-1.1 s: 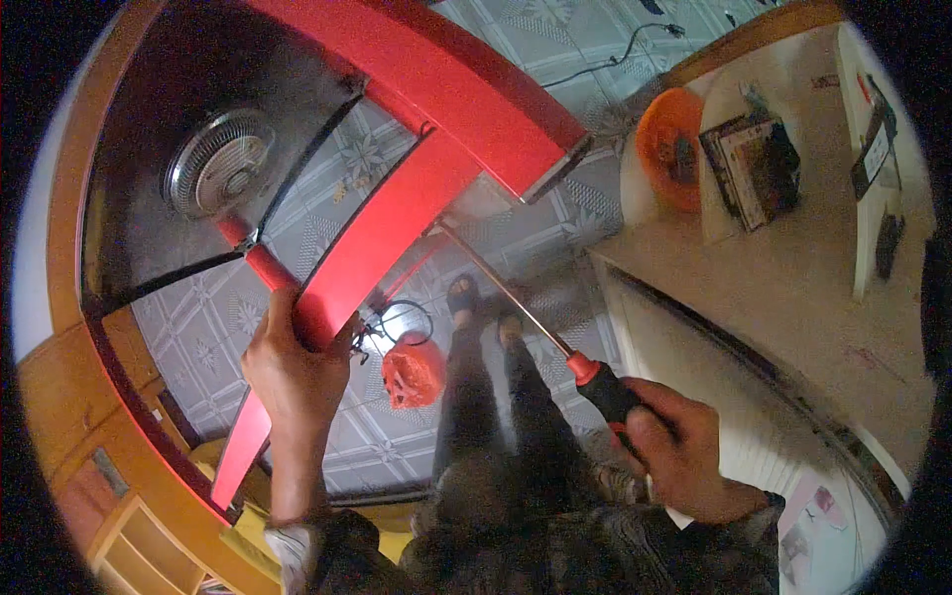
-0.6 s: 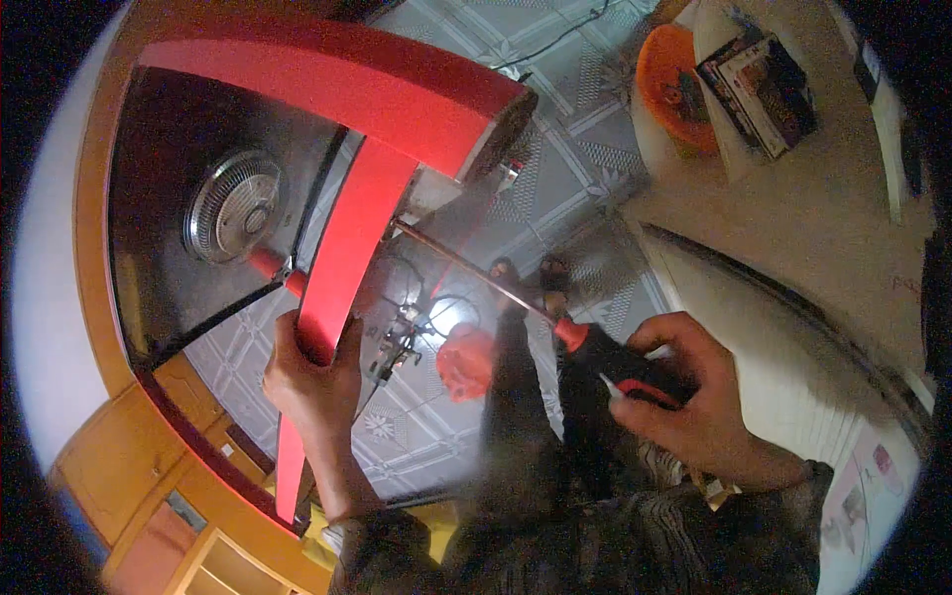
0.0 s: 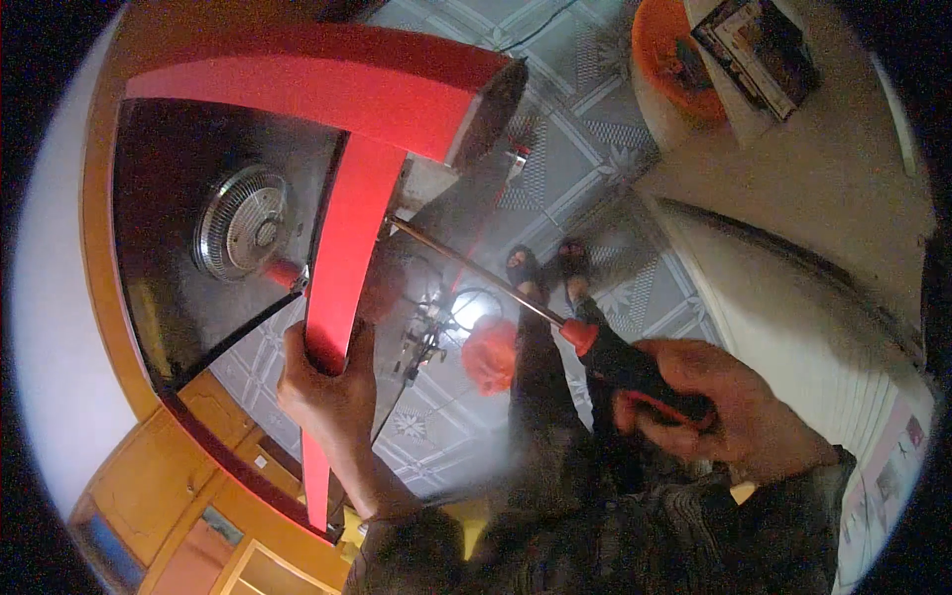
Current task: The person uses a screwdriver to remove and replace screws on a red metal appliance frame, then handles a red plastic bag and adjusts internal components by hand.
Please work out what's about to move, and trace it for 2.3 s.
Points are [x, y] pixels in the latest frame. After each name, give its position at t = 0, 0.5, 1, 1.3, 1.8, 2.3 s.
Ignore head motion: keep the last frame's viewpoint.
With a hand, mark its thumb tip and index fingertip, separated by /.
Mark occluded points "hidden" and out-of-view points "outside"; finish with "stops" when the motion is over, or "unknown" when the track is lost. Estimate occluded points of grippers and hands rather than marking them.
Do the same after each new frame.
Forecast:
red and black screwdriver: [573, 330] [567, 322] [572, 320] [579, 316] [585, 295] [609, 305]
right hand: [662, 363]/[633, 387] [659, 320]/[619, 378] [657, 385]/[647, 352] [673, 360]/[624, 366] [651, 352]/[634, 292] [686, 324]/[627, 342]

